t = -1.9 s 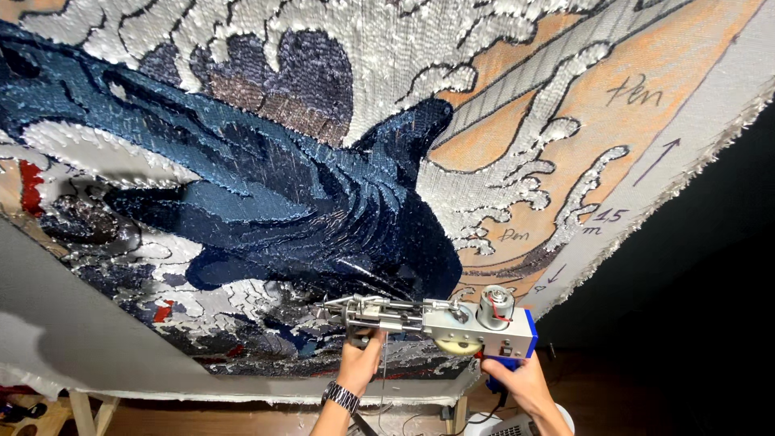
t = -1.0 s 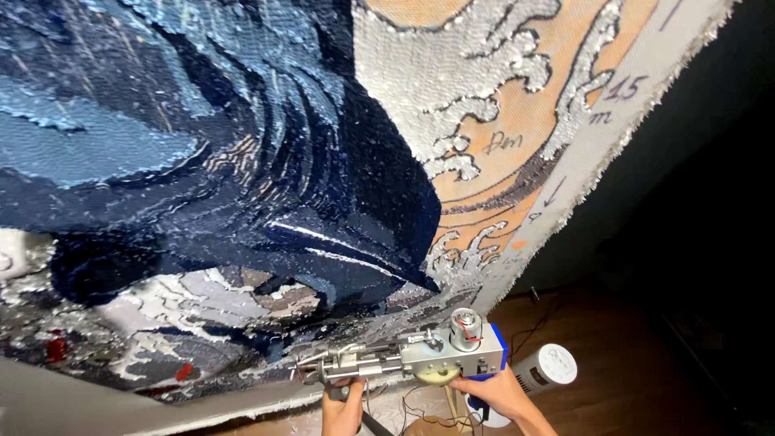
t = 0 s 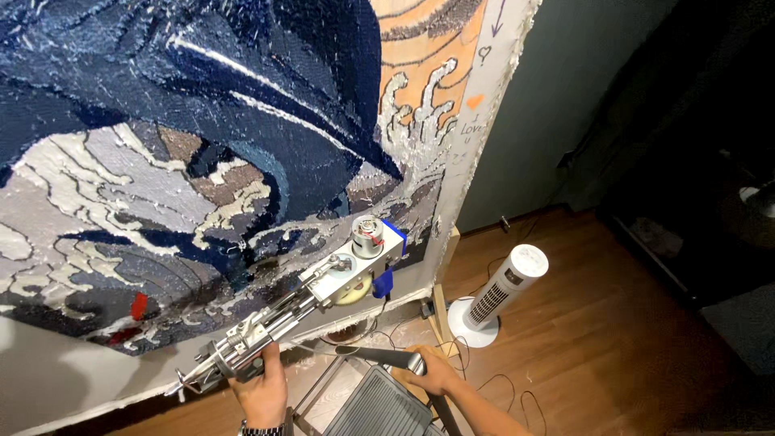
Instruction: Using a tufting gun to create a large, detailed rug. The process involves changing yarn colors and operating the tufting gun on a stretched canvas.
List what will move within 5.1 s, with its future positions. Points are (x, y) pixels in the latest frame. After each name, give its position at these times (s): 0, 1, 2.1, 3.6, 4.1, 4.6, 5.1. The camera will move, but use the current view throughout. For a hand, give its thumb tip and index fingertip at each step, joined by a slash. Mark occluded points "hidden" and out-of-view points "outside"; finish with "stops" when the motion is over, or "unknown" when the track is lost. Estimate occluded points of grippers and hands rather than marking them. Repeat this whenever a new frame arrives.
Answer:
silver and blue tufting gun: (317, 291) (401, 308) (423, 391) (392, 421) (386, 398) outside (401, 432)
left hand: (272, 346)/(273, 380) (352, 341)/(353, 358) (371, 371)/(368, 388) (332, 404)/(323, 411) (359, 427)/(335, 411) outside/(381, 425) outside/(385, 422)
right hand: (398, 370)/(406, 356) (405, 376)/(406, 354) (439, 422)/(433, 397) outside/(408, 412) (404, 425)/(405, 397) (435, 388)/(430, 390) (375, 372)/(349, 355)

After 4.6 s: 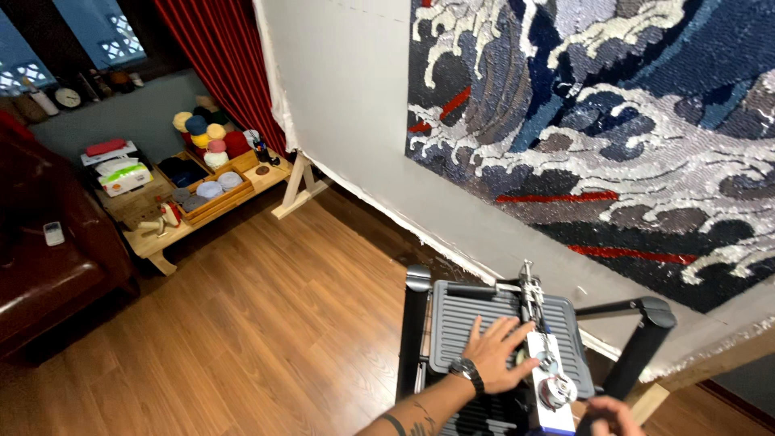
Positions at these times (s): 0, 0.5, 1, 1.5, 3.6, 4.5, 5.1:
silver and blue tufting gun: (545, 357) (549, 348) (552, 348) (555, 355) (543, 321) stops
ball of white yarn with loose strand: hidden hidden hidden (564, 283) outside outside outside
left hand: (539, 358)/(534, 322) (543, 360)/(540, 325) (546, 361)/(542, 325) (548, 362)/(543, 324) outside/(758, 297) outside outside
right hand: (598, 398)/(592, 390) (551, 312)/(543, 273) (547, 305)/(536, 291) (574, 281)/(573, 300) outside unknown

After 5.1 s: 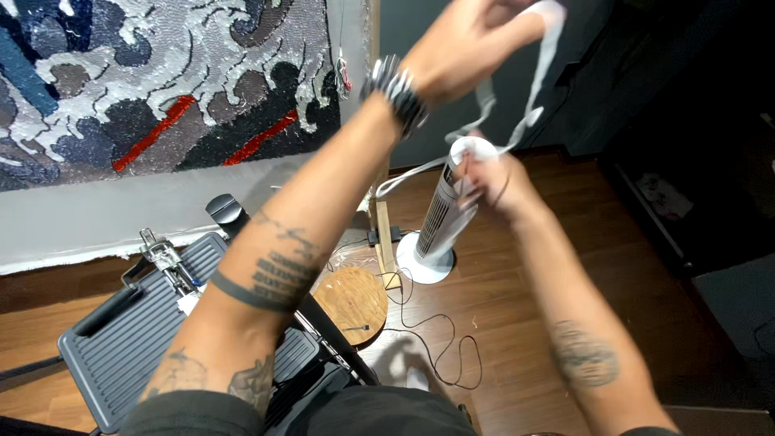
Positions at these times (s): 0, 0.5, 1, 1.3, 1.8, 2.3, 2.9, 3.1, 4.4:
ball of white yarn with loose strand: (527, 109) (602, 172) (465, 199) (478, 258) (460, 235) (444, 201) (450, 253) (444, 264) (366, 284)
left hand: (545, 25)/(520, 39) (439, 193)/(422, 206) (481, 171)/(488, 149) (424, 251)/(427, 233) (459, 269)/(444, 241) (429, 260)/(413, 242) (429, 262)/(412, 266) (436, 273)/(421, 279) (373, 318)/(364, 317)
right hand: (478, 147)/(464, 155) (631, 111)/(645, 111) (452, 218)/(445, 212) (474, 253)/(475, 260) (449, 222)/(451, 228) (433, 199)/(443, 205) (460, 247)/(458, 249) (451, 256)/(450, 255) (371, 285)/(358, 278)

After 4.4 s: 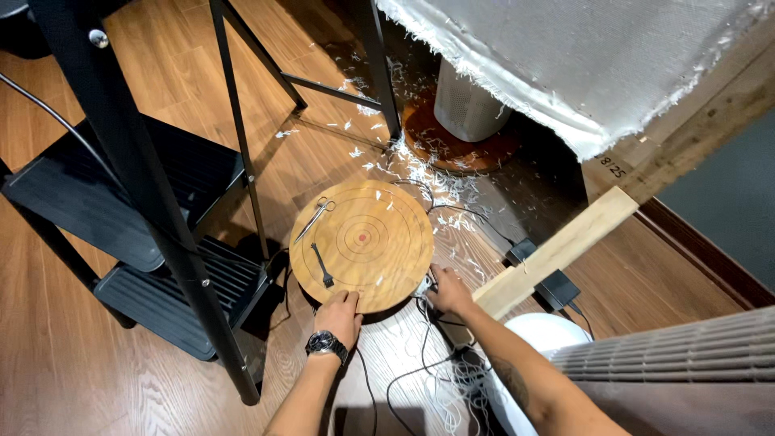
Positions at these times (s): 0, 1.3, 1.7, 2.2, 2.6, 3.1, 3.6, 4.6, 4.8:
ball of white yarn with loose strand: (424, 286) (315, 220) (305, 203) (288, 225) (282, 220) (330, 251) (362, 269) hidden hidden
left hand: (360, 316)/(357, 298) (321, 239)/(297, 201) (310, 234)/(300, 195) (304, 246)/(279, 213) (297, 243)/(270, 214) (337, 268)/(319, 231) (345, 284)/(342, 241) unknown
right hand: (424, 294)/(428, 269) (337, 309)/(351, 316) (342, 274)/(348, 295) (336, 288)/(349, 312) (326, 277)/(341, 304) (350, 239)/(364, 267) (362, 214)/(369, 241) unknown

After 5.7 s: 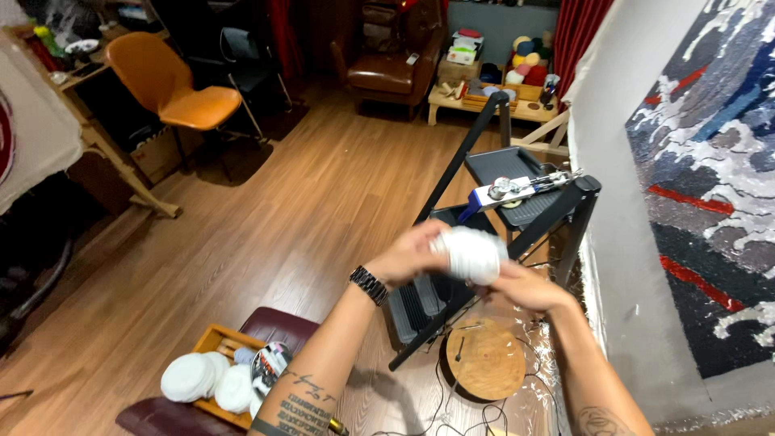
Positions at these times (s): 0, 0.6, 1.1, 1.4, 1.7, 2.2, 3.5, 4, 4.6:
ball of white yarn with loose strand: (471, 254) (400, 257) (373, 220) (350, 219) (342, 243) (345, 241) (298, 209) (281, 191) (311, 207)
left hand: (455, 268)/(454, 244) (392, 260)/(392, 236) (355, 236)/(356, 209) (336, 229)/(337, 207) (333, 250)/(332, 228) (330, 247)/(346, 212) (296, 222)/(303, 200) (284, 208)/(288, 184) (315, 233)/(315, 204)
right hand: (474, 271)/(468, 281) (414, 240)/(415, 258) (376, 230)/(372, 249) (359, 222)/(359, 243) (358, 221)/(356, 240) (349, 215)/(353, 232) (370, 269)/(368, 284) (486, 377)/(485, 357) (324, 257)/(329, 265)

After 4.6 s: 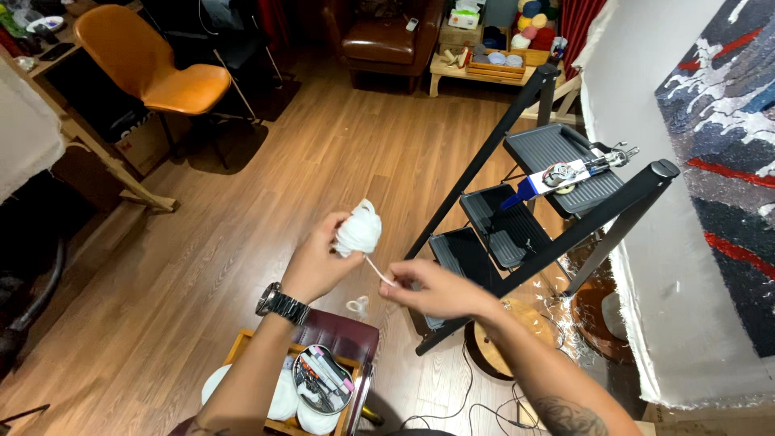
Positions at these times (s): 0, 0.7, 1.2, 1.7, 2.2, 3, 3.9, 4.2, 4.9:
ball of white yarn with loose strand: (358, 230) (366, 235) (402, 264) (369, 249) (376, 257) (333, 215) (312, 188) (346, 202) (431, 288)
left hand: (366, 261)/(359, 224) (378, 253)/(363, 214) (400, 291)/(395, 243) (368, 272)/(359, 235) (374, 282)/(369, 231) (341, 231)/(320, 203) (320, 200)/(305, 180) (352, 221)/(319, 192) (446, 289)/(449, 271)
right hand: (382, 290)/(388, 298) (390, 300)/(397, 316) (406, 258)/(405, 277) (431, 292)/(433, 305) (421, 273)/(423, 296) (427, 338)/(433, 348) (439, 286)/(442, 307) (448, 287)/(437, 290) (460, 270)/(449, 280)

